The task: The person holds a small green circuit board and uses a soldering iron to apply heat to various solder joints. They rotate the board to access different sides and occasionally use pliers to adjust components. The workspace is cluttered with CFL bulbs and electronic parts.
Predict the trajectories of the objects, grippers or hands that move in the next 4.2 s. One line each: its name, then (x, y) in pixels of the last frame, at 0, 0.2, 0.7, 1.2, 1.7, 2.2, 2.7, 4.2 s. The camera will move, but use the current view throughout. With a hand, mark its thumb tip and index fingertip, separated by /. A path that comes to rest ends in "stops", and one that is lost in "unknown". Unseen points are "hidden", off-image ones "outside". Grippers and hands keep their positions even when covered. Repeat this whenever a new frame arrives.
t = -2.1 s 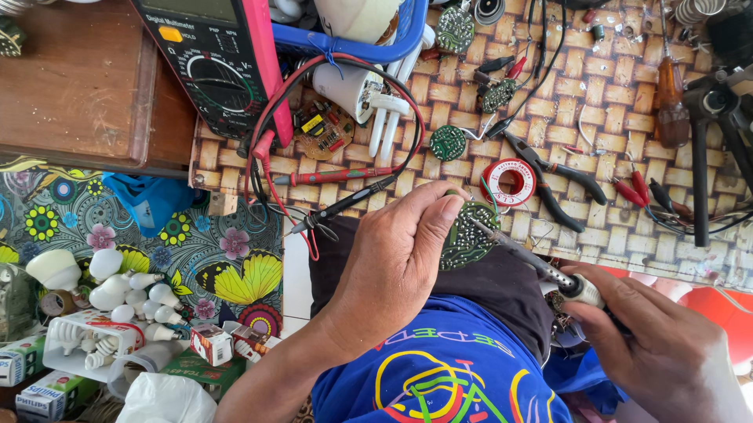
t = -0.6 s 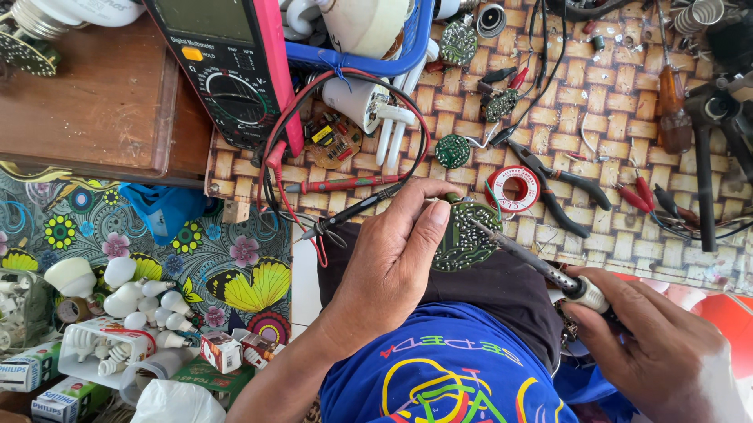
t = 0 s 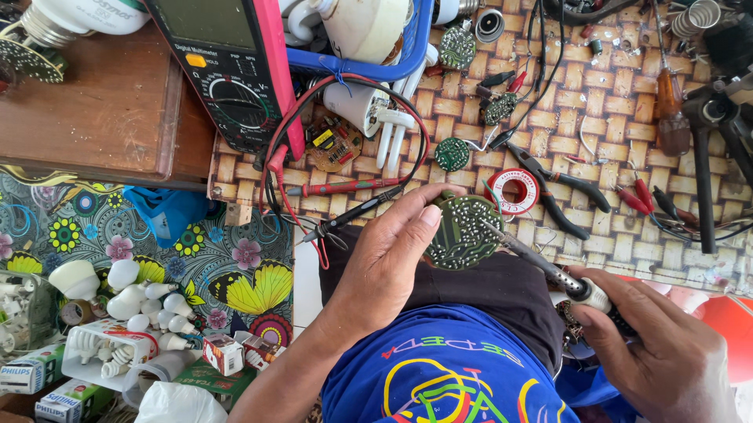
large round green circuit board: (462, 231) (467, 228) (475, 231) (477, 236) (479, 243) (483, 236) (481, 242) (477, 250)
soldering iron: (576, 287) (567, 289) (560, 290) (561, 292) (561, 297) (569, 297) (567, 291) (563, 302)
left hand: (434, 211)/(463, 197) (439, 216)/(464, 184) (439, 222)/(468, 190) (448, 231)/(476, 197) (453, 237)/(479, 203) (454, 236)/(467, 195) (458, 241)/(475, 198) (447, 233)/(471, 204)
right hand: (576, 311)/(579, 274) (573, 311)/(574, 274) (563, 309)/(567, 271) (563, 310)/(567, 271) (562, 313)/(574, 277) (569, 321)/(573, 283) (570, 311)/(575, 276) (564, 321)/(572, 284)

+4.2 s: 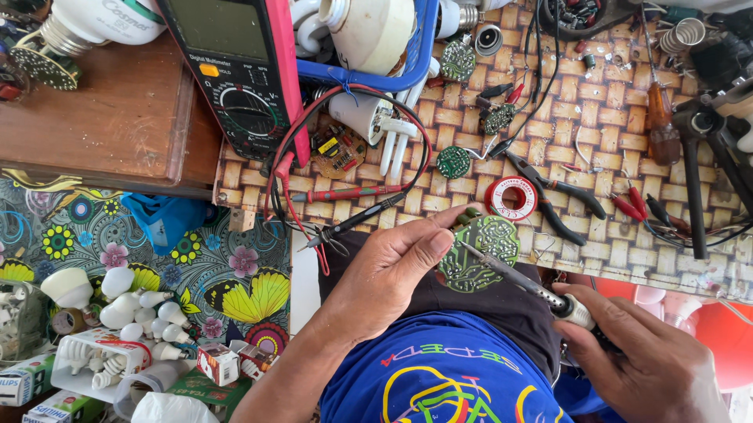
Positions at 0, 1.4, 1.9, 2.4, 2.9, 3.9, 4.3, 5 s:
large round green circuit board: (479, 253) (480, 249) (480, 244) (480, 237) (477, 230) (472, 222) (468, 225) (468, 229)
left hand: (451, 236)/(473, 209) (450, 238)/(465, 207) (447, 244)/(455, 204) (443, 243)/(454, 201) (441, 242)/(450, 196) (441, 251)/(438, 195) (438, 250)/(438, 201) (431, 243)/(442, 194)
right hand: (562, 324)/(569, 287) (558, 320)/(567, 287) (553, 312)/(570, 284) (555, 311)/(574, 283) (555, 320)/(567, 280) (554, 330)/(563, 291) (557, 330)/(564, 296) (563, 325)/(569, 292)

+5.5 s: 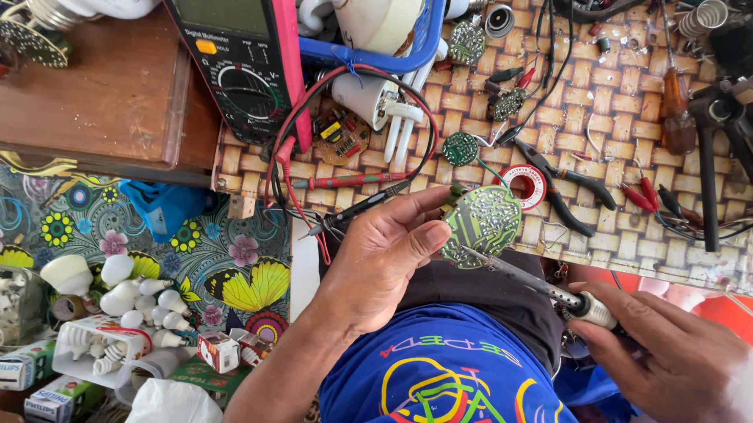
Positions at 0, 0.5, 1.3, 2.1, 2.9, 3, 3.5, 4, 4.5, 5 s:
large round green circuit board: (481, 226) (483, 235) (474, 249) (477, 255) (471, 225) (469, 216) (462, 189) (484, 187) (504, 191) (507, 192)
soldering iron: (579, 304) (583, 306) (580, 312) (580, 312) (605, 248) (608, 244) (622, 238) (602, 234) (555, 227) (554, 227)
left hand: (443, 229)/(459, 188) (448, 224)/(467, 195) (450, 224)/(469, 218) (448, 237)/(467, 218) (440, 194)/(466, 189) (437, 184)/(449, 187) (423, 166)/(447, 156) (451, 166)/(472, 148) (497, 228)/(489, 147) (497, 218)/(491, 162)
right hand: (577, 323)/(584, 280) (576, 324)/(586, 280) (576, 326)/(582, 287) (573, 320)/(589, 290) (568, 258)/(587, 239) (567, 253)/(577, 242) (577, 239)/(582, 235) (552, 240)/(555, 230) (522, 230)/(524, 219) (516, 232)/(525, 221)

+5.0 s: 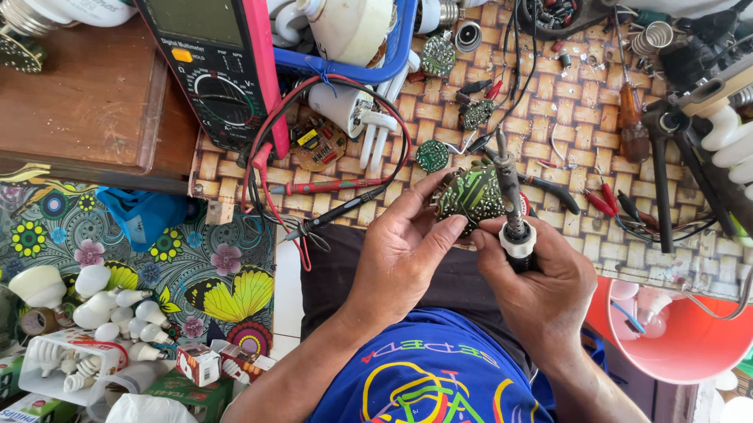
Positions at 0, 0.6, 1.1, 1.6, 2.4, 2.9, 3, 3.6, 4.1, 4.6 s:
large round green circuit board: (472, 197) (475, 194) (471, 198) (467, 200) (457, 207) (457, 213) (459, 213) (459, 216) (456, 219) (456, 223)
soldering iron: (516, 230) (519, 236) (513, 232) (508, 235) (515, 244) (547, 266) stops
left hand: (460, 222)/(455, 169) (469, 224)/(452, 178) (464, 221)/(458, 185) (459, 219)/(453, 182) (447, 216)/(444, 180) (439, 219)/(441, 187) (441, 220)/(443, 186) (442, 222)/(447, 192) (440, 223)/(444, 198) (438, 223)/(446, 205)
right hand: (482, 236)/(490, 225) (480, 236)/(489, 228) (475, 236)/(485, 229) (470, 239)/(480, 230) (489, 267)/(501, 230) (539, 271)/(556, 248) (539, 271)/(555, 245) (541, 276)/(549, 250) stops

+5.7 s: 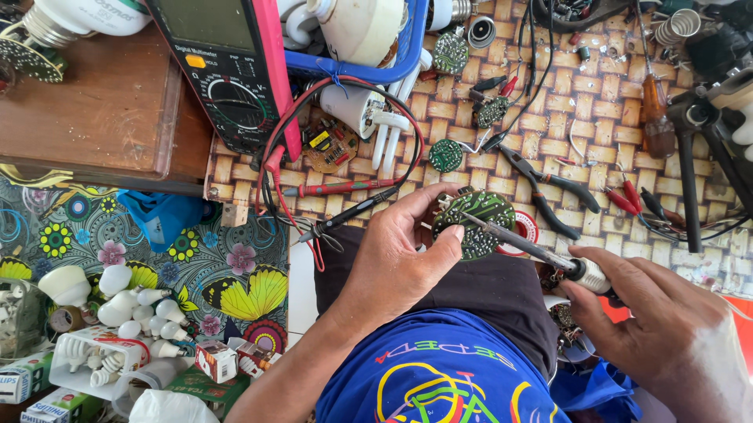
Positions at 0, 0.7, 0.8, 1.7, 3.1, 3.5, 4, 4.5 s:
large round green circuit board: (474, 224) (490, 204) (490, 200) (477, 199) (475, 217) (468, 218) (463, 219) (469, 225)
soldering iron: (574, 268) (520, 234) (514, 233) (565, 214) (520, 229) (515, 229) (569, 258) (582, 260)
left hand: (462, 228)/(470, 194) (481, 215)/(480, 179) (479, 213)/(483, 180) (469, 216)/(453, 179) (485, 219)/(477, 190) (477, 216)/(470, 193) (466, 214)/(464, 194) (473, 223)/(468, 198)
right hand: (570, 282)/(582, 254) (484, 255)/(512, 242) (481, 248)/(502, 234) (528, 226)/(539, 222) (496, 239)/(508, 235) (492, 249)/(507, 227) (563, 270)/(580, 241) (545, 273)/(573, 250)

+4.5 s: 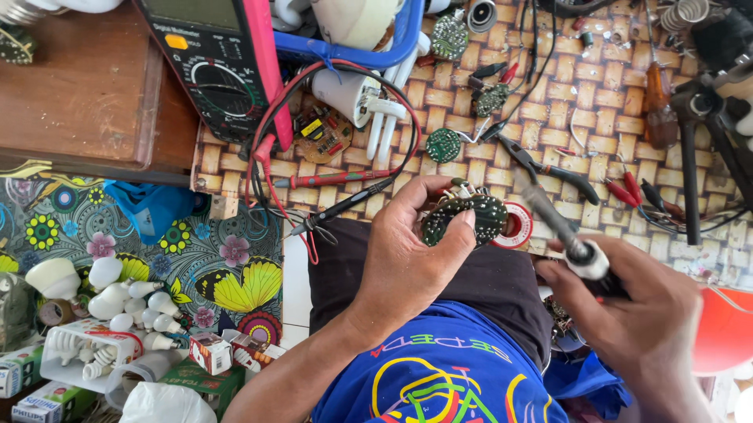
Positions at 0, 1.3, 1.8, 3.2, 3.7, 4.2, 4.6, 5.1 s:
large round green circuit board: (465, 217) (469, 219) (471, 223) (452, 219) (449, 220) (446, 222) (446, 219) (450, 212)
soldering iron: (579, 253) (521, 228) (553, 214) (571, 259) (567, 258) (560, 261) (561, 259) (566, 253)
left hand: (469, 216)/(463, 190) (481, 222)/(468, 193) (480, 221)/(466, 197) (459, 213)/(454, 190) (458, 215)/(450, 190) (454, 215)/(451, 190) (455, 213)/(450, 184) (459, 209)/(454, 177)
right hand: (542, 266)/(570, 243) (489, 234)/(507, 242) (508, 214)/(520, 206) (561, 268)/(578, 242) (558, 266)/(572, 242) (556, 272)/(570, 248) (557, 270)/(576, 250) (560, 267)/(585, 243)

